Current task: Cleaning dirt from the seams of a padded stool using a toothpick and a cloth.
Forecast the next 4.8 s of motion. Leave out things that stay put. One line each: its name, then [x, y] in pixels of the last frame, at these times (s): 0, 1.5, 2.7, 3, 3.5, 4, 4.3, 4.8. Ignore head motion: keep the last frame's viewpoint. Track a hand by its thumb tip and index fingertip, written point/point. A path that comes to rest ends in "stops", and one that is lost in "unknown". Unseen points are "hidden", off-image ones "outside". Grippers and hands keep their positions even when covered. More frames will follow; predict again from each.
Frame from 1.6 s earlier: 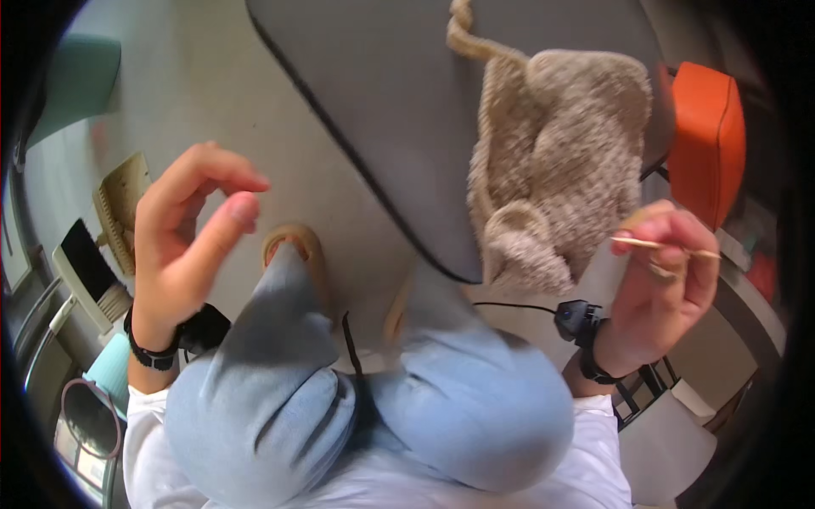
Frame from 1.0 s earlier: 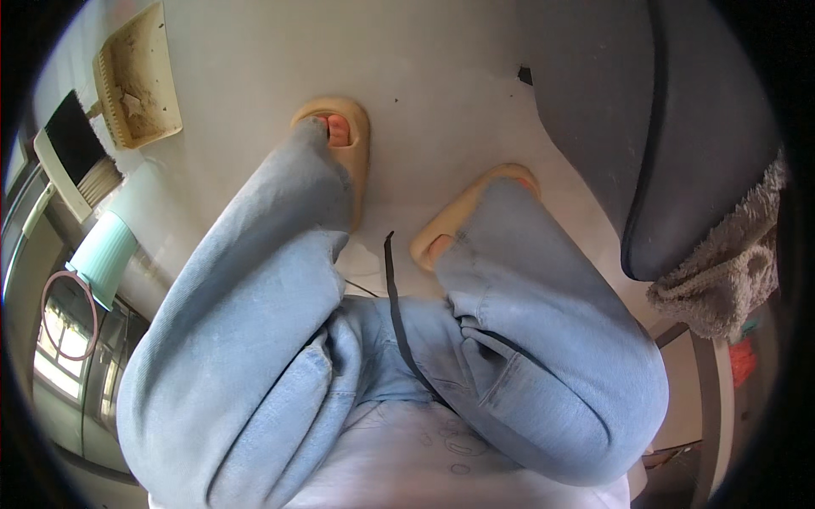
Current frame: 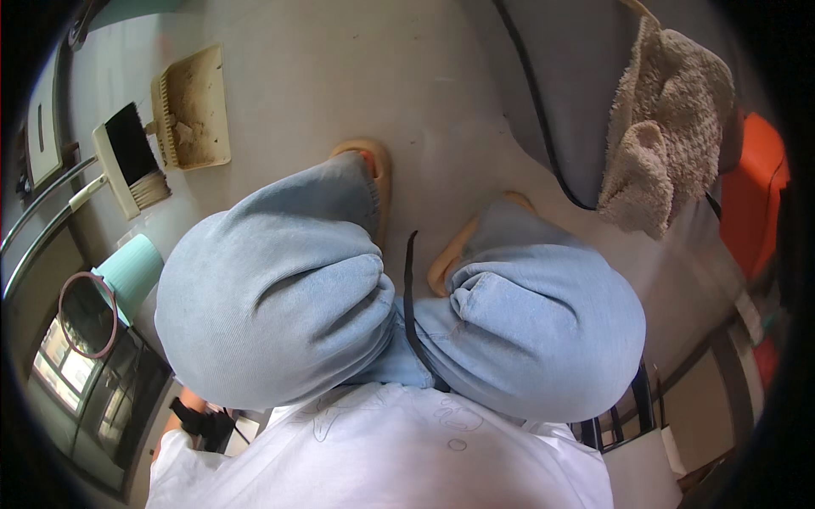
wooden toothpick: hidden hidden [589, 214] [560, 184] [574, 189] stops
left hand: [325, 368]/[344, 338] [622, 82]/[609, 73] [534, 153]/[517, 164] [522, 144]/[511, 156] [540, 173]/[532, 171] stops
right hand: [556, 309]/[555, 289] [506, 365]/[500, 324] [572, 240]/[588, 197] [564, 201]/[569, 180] [576, 202]/[581, 187] [567, 200]/[579, 187] stops

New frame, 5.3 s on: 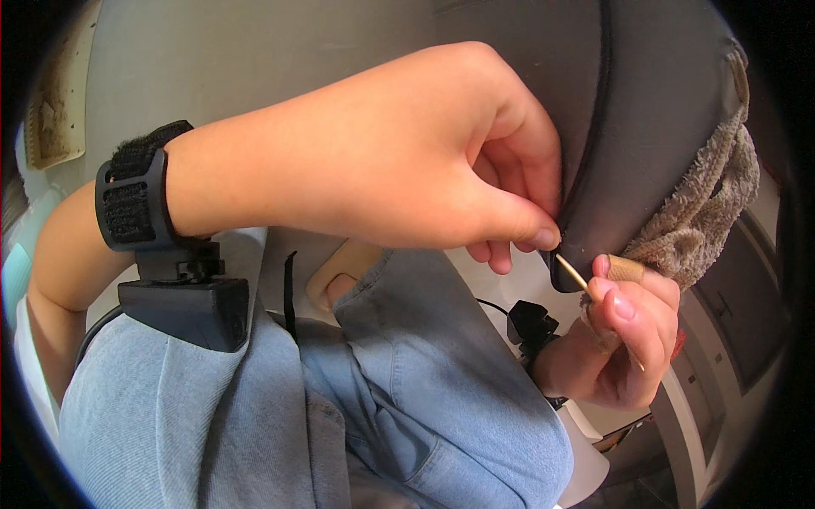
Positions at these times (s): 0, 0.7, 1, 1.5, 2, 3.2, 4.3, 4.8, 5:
wooden toothpick: [592, 294] [593, 291] [592, 282] [601, 279] [606, 297] [608, 337] [612, 291] stops
right hand: [562, 290]/[603, 294] [568, 289]/[607, 290] [563, 283]/[601, 285] [573, 284]/[611, 287] [573, 295]/[615, 298] [573, 338]/[614, 332] [584, 276]/[626, 282] [588, 276]/[630, 280] [588, 279]/[633, 278]

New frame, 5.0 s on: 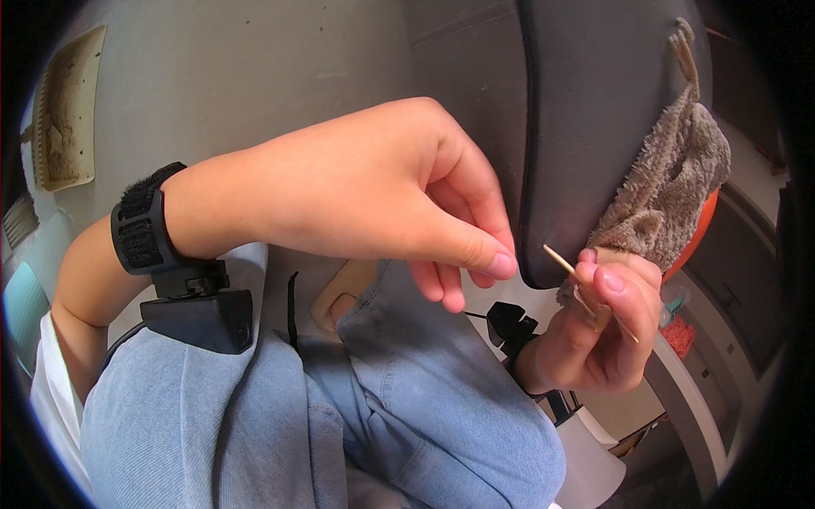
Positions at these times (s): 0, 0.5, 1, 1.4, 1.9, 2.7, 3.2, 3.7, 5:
wooden toothpick: [590, 288] [585, 294] [577, 287] [565, 288] [602, 385] [694, 151] [683, 121] [679, 116] [675, 125]
right hand: [561, 277]/[602, 270] [559, 285]/[597, 275] [550, 278]/[592, 268] [539, 276]/[580, 265] [579, 396]/[625, 386] [694, 174]/[708, 142] [692, 156]/[698, 124] [687, 149]/[693, 117] [690, 160]/[687, 134]

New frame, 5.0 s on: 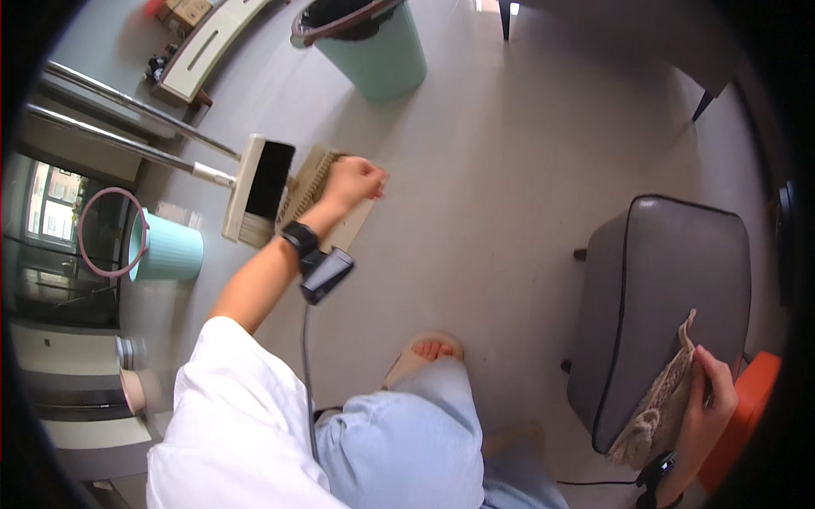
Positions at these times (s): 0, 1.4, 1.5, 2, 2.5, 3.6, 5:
wooden toothpick: [695, 347] [691, 347] [690, 347] [689, 329] [682, 333] hidden hidden
green trash bin with black liner: [369, 45] [380, 51] [378, 59] [381, 81] [385, 92] [428, 118] [428, 118]
left hand: [383, 172]/[380, 180] [362, 42]/[360, 49] [360, 61]/[360, 69] [324, 36]/[312, 47] [319, 55]/[324, 37] [247, 429]/[234, 419] outside
right hand: [703, 366]/[703, 350] [694, 356]/[695, 348] [693, 356]/[694, 348] [692, 340]/[692, 330] [690, 347]/[688, 336] [709, 273]/[703, 258] [694, 317]/[689, 294]

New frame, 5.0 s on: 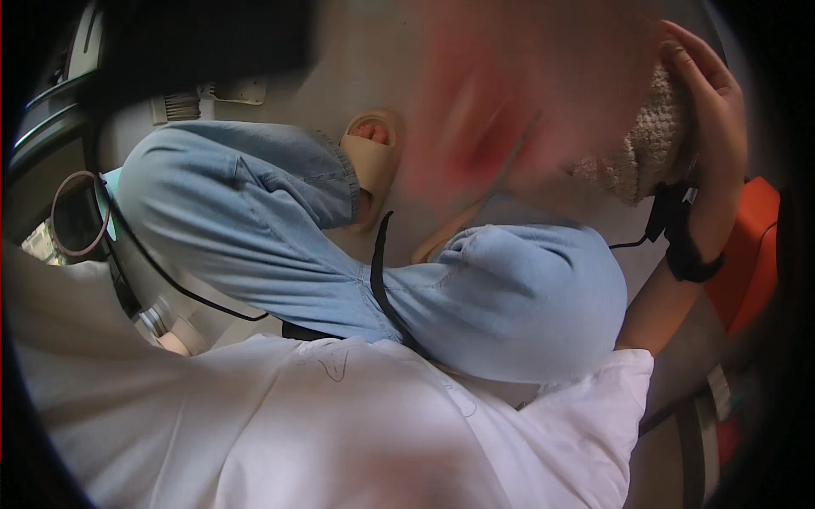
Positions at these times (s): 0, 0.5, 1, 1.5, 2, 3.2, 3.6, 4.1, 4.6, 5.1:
wooden toothpick: hidden hidden hidden hidden [634, 9] [719, 84] [708, 53] [710, 51] [712, 52] [723, 57]

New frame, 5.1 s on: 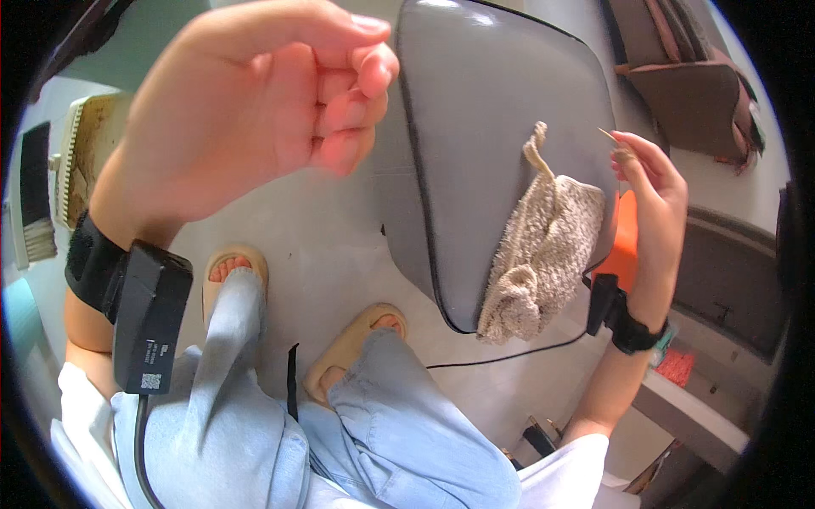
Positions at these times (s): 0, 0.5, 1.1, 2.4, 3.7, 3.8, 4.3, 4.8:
wooden toothpick: [611, 136] [497, 150] [557, 114] [502, 67] [504, 67] [502, 64] stops
left hand: [366, 10]/[363, 86] [461, 169]/[442, 185] [454, 166]/[426, 192] [430, 175]/[392, 198] [420, 186]/[379, 203] [418, 190]/[379, 205] [413, 183]/[358, 207] [413, 196]/[373, 212]
right hand: [628, 156]/[620, 136] [531, 155]/[507, 127] [580, 126]/[571, 106] [538, 87]/[509, 58] [539, 85]/[513, 57] [538, 83]/[511, 55] [530, 76]/[508, 46] [533, 72]/[509, 46]

